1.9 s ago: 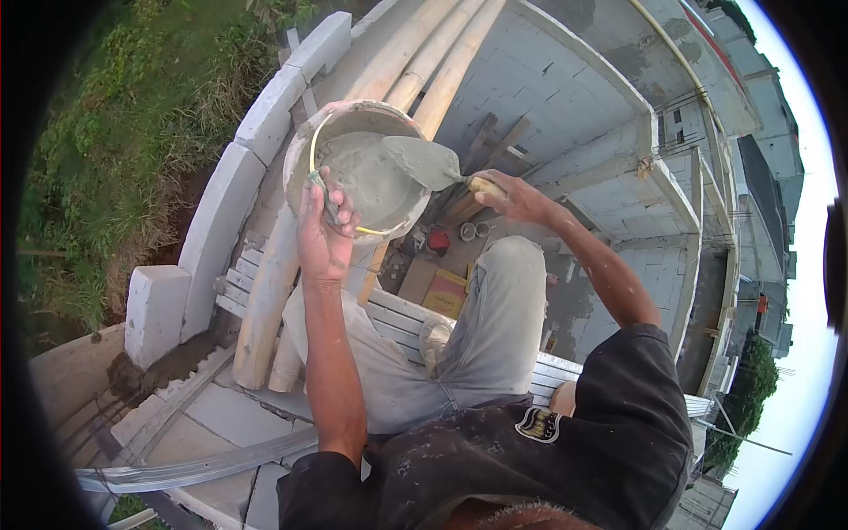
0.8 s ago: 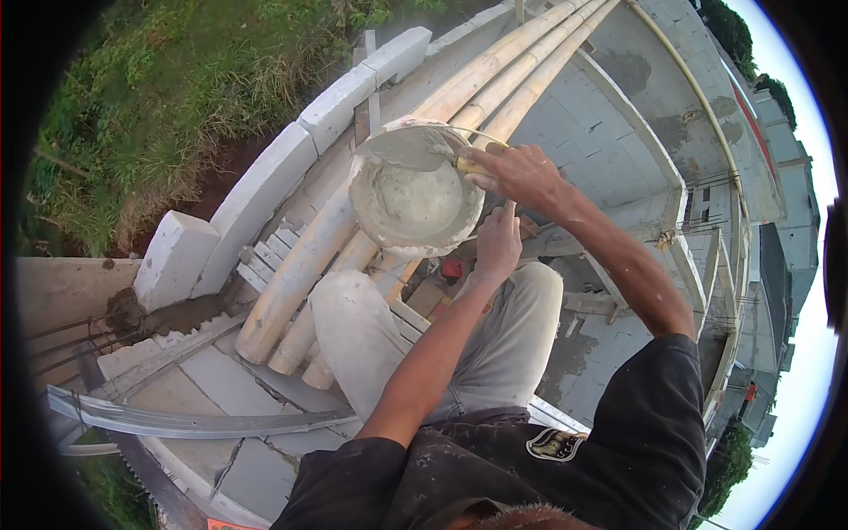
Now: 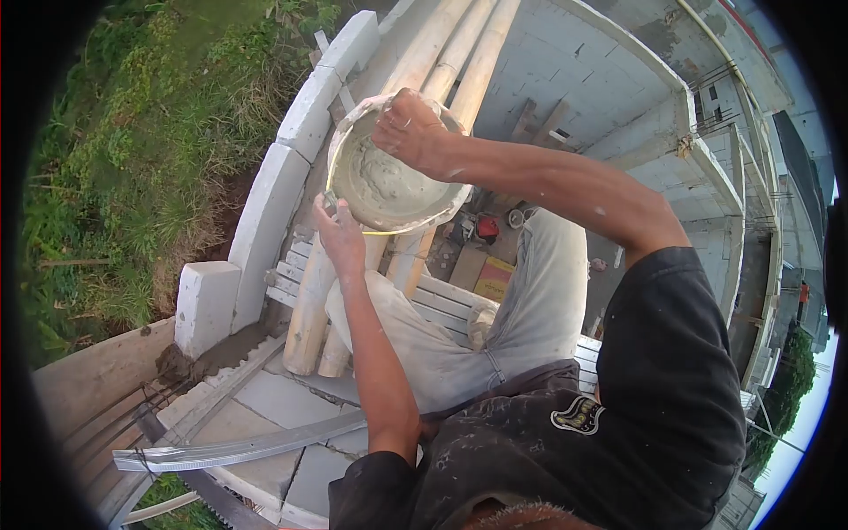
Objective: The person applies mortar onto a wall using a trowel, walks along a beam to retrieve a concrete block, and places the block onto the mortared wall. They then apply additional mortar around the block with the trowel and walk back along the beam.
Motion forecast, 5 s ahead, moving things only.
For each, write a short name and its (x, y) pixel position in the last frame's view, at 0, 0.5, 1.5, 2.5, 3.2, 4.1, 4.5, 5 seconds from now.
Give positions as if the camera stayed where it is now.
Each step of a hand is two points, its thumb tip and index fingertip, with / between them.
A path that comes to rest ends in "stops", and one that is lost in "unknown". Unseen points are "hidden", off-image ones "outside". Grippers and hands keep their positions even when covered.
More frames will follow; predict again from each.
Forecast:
steel trowel with wooden handle: (387, 148) (422, 127) (370, 139) (418, 142) (409, 195) (418, 190) (409, 156) (413, 175)
left hand: (341, 201)/(319, 196) (331, 193)/(338, 190) (328, 189)/(343, 185) (326, 193)/(341, 189) (333, 190)/(351, 181) (327, 187)/(346, 178) stops
right hand: (407, 134)/(412, 135) (459, 147)/(456, 141) (396, 137)/(387, 133) (440, 149)/(444, 147) (398, 190)/(418, 206) (430, 197)/(432, 181) (431, 170)/(430, 153) (431, 182)/(428, 171)

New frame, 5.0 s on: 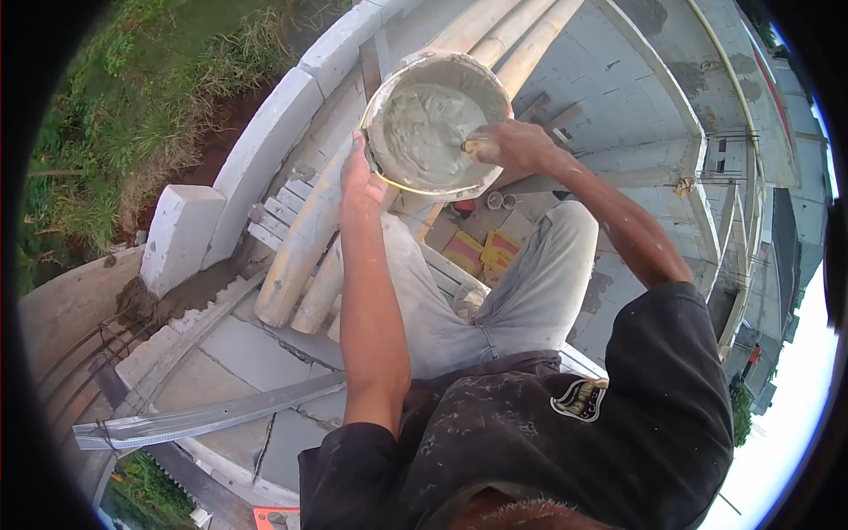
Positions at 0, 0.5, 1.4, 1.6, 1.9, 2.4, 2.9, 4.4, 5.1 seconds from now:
steel trowel with wooden handle: (461, 143) (455, 155) (465, 137) (455, 158) (459, 154) (459, 152) (467, 131) (483, 120) (448, 145)
right hand: (481, 157)/(475, 143) (473, 162)/(474, 145) (479, 163)/(473, 145) (470, 173)/(469, 154) (482, 158)/(480, 142) (469, 171)/(469, 153) (473, 160)/(476, 146) (520, 130)/(515, 123) (452, 135)/(464, 153)

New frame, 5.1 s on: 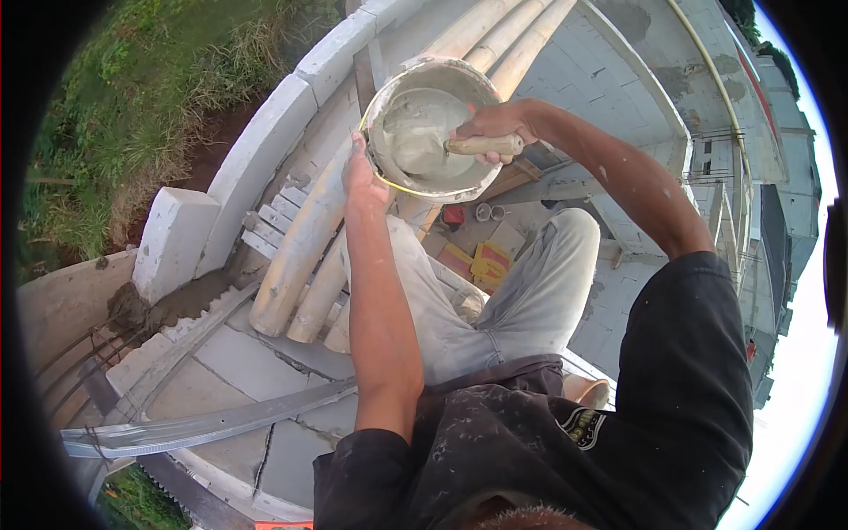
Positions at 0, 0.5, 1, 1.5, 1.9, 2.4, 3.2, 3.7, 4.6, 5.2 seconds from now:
steel trowel with wooden handle: (448, 146) (470, 153) (468, 161) (466, 161) (469, 140) (468, 149) (458, 166) (472, 149) (446, 158) (442, 158)
left hand: (354, 134)/(372, 128) (355, 132)/(375, 128) (358, 131)/(374, 131) (355, 125)/(373, 121) (353, 134)/(369, 131) (355, 139)/(371, 136) (357, 133)/(372, 132) (274, 243)/(253, 245) (309, 306)/(294, 302) (356, 253)/(322, 234)
right hand: (452, 136)/(464, 153) (491, 177)/(492, 161) (487, 181)/(488, 163) (483, 172)/(486, 155) (480, 160)/(480, 143) (484, 172)/(484, 155) (475, 184)/(474, 165) (488, 184)/(488, 155) (463, 186)/(458, 163) (460, 183)/(451, 168)

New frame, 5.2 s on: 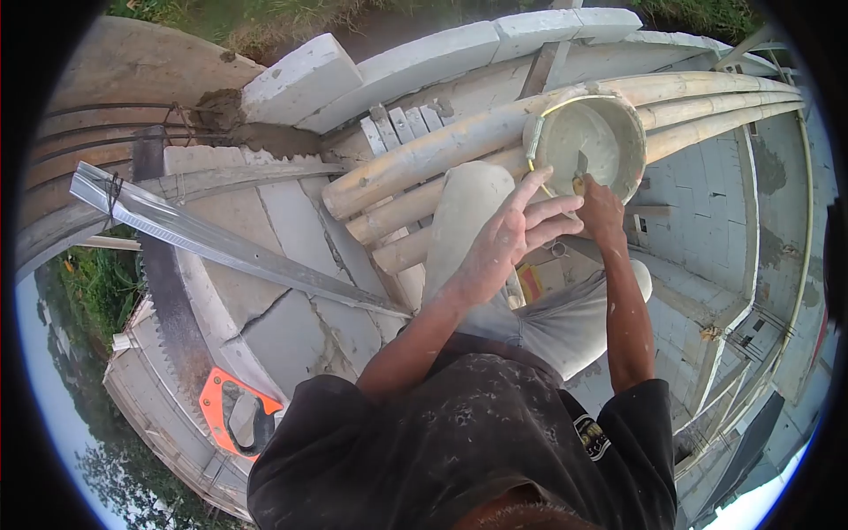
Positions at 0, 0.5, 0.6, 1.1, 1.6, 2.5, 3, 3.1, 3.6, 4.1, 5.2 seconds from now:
steel trowel with wooden handle: (580, 175) (613, 189) (617, 187) (585, 186) (592, 185) outside (512, 12) (506, 14) (460, 29) (558, 48) (579, 187)
left hand: (498, 196)/(472, 163) (413, 186)/(385, 152) (409, 188)/(386, 151) (404, 190)/(386, 154) stops
right hand: (582, 204)/(582, 187) (611, 215)/(621, 205) (611, 217)/(624, 203) (575, 205)/(582, 204) (572, 201)/(580, 207) outside (506, 20)/(493, 20) (497, 22)/(484, 21) (448, 43)/(431, 43) (561, 86)/(557, 94) (578, 213)/(587, 223)

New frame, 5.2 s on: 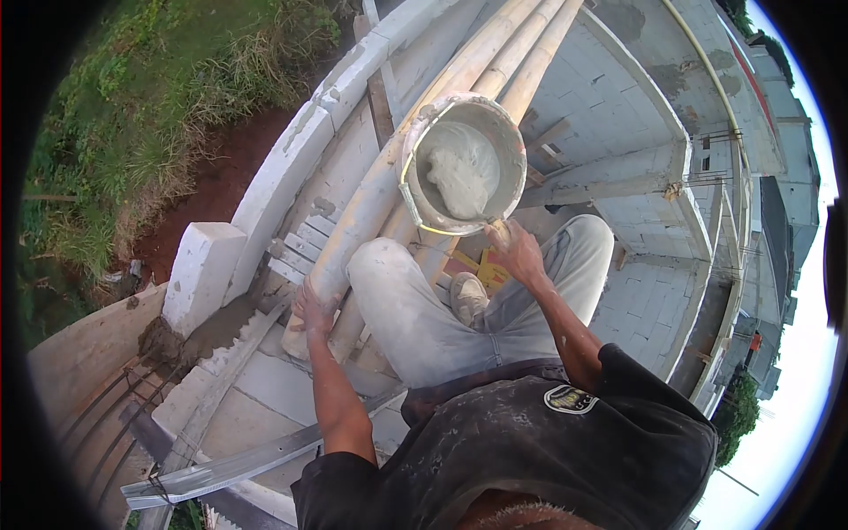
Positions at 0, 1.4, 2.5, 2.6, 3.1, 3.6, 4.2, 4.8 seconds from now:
steel trowel with wooden handle: (474, 205) (254, 168) (297, 126) (297, 118) (324, 83) (471, 72) (460, 192) (442, 176)
right hand: (487, 231)/(502, 227) (283, 146)/(267, 142) (328, 114)/(312, 108) (330, 105)/(316, 99) (356, 76)/(343, 75) (511, 110)/(519, 100) (477, 210)/(486, 194) (450, 222)/(456, 214)

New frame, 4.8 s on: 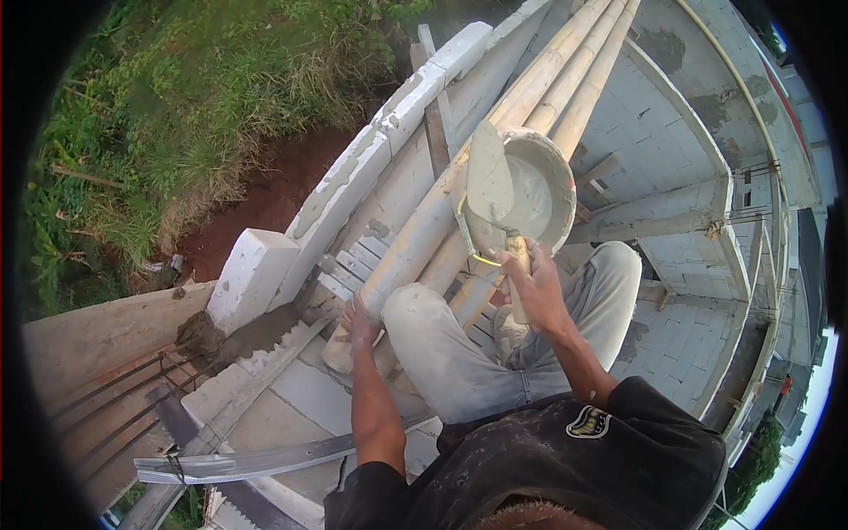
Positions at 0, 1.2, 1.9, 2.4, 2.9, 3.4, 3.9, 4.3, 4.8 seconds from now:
steel trowel with wooden handle: (498, 209) (383, 123) (573, 220) (540, 241) (528, 252) (302, 228) (307, 283) (307, 262) (331, 264)
right hand: (503, 254)/(509, 246) (392, 135)/(377, 139) (598, 251)/(610, 226) (541, 253)/(548, 247) (533, 289)/(535, 287) (300, 269)/(315, 245) (319, 340)/(329, 313) (304, 305)/(320, 281) (324, 304)/(341, 285)

